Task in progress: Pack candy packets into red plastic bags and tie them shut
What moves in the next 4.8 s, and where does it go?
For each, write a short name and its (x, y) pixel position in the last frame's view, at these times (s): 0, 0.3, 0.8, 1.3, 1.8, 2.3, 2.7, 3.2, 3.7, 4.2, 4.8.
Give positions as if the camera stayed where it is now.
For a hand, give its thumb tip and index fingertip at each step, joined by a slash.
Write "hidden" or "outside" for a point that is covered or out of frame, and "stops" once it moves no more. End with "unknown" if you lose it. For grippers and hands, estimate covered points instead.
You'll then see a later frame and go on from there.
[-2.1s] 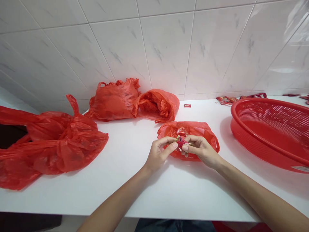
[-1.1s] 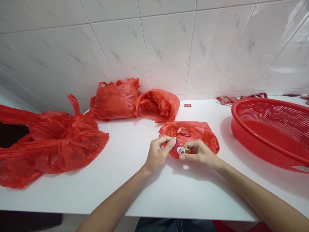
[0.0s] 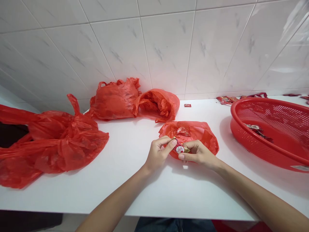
small magenta candy packet with round logo: (180, 148) (180, 149) (179, 146) (180, 145) (179, 143) (180, 140) (180, 141) (181, 142) (192, 137) (194, 139) hidden
left hand: (177, 140)/(175, 151) (178, 141)/(178, 153) (179, 142)/(178, 151) (180, 144)/(181, 150) (179, 144)/(179, 151) (181, 146)/(180, 151) (181, 147)/(179, 153) (181, 147)/(180, 153) (183, 153)/(183, 149) (181, 153)/(183, 155) (178, 150)/(179, 142)
right hand: (179, 156)/(188, 161) (179, 152)/(185, 159) (180, 149)/(185, 156) (180, 149)/(184, 154) (180, 147)/(182, 152) (183, 142)/(184, 148) (182, 143)/(186, 148) (182, 144)/(184, 146) (192, 134)/(195, 135) (192, 139)/(187, 134) (181, 132)/(183, 116)

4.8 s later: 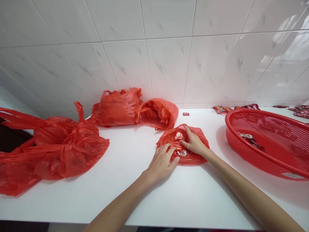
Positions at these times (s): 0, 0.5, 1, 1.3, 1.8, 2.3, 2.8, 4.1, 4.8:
red and gold candy packet: (180, 136) (179, 139) (182, 147) (183, 145) (183, 148) (184, 147) (185, 149) (181, 140) (181, 140)
left hand: (177, 157)/(178, 150) (176, 151)/(174, 142) (175, 146)/(175, 141) (179, 148)/(181, 145) (179, 150)/(178, 154) (180, 151)/(175, 158) (180, 151)/(180, 155) (168, 153)/(169, 140) (168, 154)/(171, 140)
right hand: (180, 140)/(182, 125) (178, 143)/(181, 126) (186, 144)/(187, 146) (187, 144)/(186, 145) (187, 145)/(185, 146) (188, 144)/(186, 147) (188, 144)/(186, 147) (184, 155)/(181, 144) (183, 168)/(182, 142)

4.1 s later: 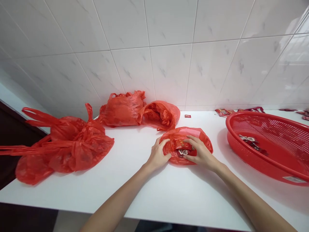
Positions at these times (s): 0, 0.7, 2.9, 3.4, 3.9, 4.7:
right hand: (184, 155)/(182, 144) (183, 168)/(183, 143) (185, 158)/(182, 150) (185, 159)/(182, 150) (186, 157)/(183, 150) (195, 148)/(190, 136)

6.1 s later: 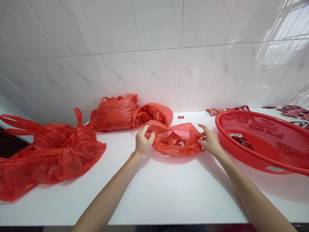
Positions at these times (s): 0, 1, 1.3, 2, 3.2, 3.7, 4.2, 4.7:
red plastic bag with candy: (175, 140) (166, 127) (171, 140) (173, 136) (167, 133) (175, 127) (172, 135) (169, 135)
left hand: (151, 132)/(152, 127) (129, 91)/(132, 89) (154, 107)/(156, 105) (174, 89)/(172, 95) (156, 144)/(155, 139) (155, 124)/(155, 123) (153, 129)/(148, 115) (158, 110)/(152, 109)
right hand: (198, 139)/(196, 125) (211, 93)/(211, 85) (199, 102)/(198, 97) (173, 122)/(170, 120) (181, 132)/(180, 123) (193, 129)/(193, 129) (190, 127)/(191, 120) (182, 117)/(179, 114)

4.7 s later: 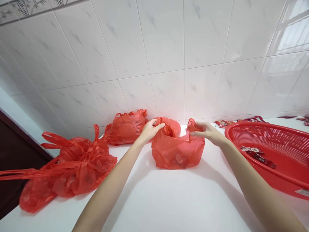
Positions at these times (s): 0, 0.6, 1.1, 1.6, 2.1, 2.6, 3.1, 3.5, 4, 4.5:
red plastic bag with candy: (178, 150) (181, 147) (182, 152) (175, 152) (186, 154) (184, 159) (186, 159) (187, 156) (185, 156) (181, 156)
left hand: (166, 125)/(161, 124) (173, 118)/(171, 116) (182, 120)/(180, 119) (169, 114)/(169, 113) (170, 126)/(172, 129) (186, 125)/(181, 129) (177, 128)/(175, 127) (182, 147)/(186, 148) (178, 135)/(179, 128) (181, 131)/(183, 138)
right hand: (190, 132)/(187, 128) (194, 114)/(191, 122) (181, 124)/(181, 131) (180, 135)/(180, 140) (177, 129)/(179, 133) (178, 141)/(182, 144) (179, 125)/(186, 139) (181, 126)/(179, 130) (178, 129)/(178, 136) (181, 128)/(180, 135)

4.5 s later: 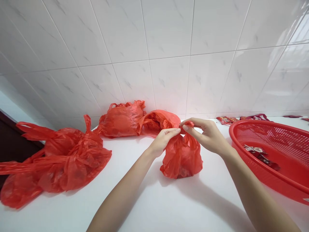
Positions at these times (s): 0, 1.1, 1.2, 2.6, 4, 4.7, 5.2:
red plastic bag with candy: (182, 156) (171, 150) (169, 151) hidden (42, 144) stops
empty red plastic bag: hidden hidden hidden hidden (152, 130) (164, 119) (167, 134)
left hand: (183, 128)/(185, 136) (159, 115)/(157, 117) (163, 115)/(161, 115) unknown
right hand: (184, 125)/(182, 133) (184, 132)/(182, 135) (180, 131)/(177, 132) (187, 163)/(181, 151) (170, 156)/(172, 147) (186, 122)/(187, 122) (190, 127)/(190, 121)

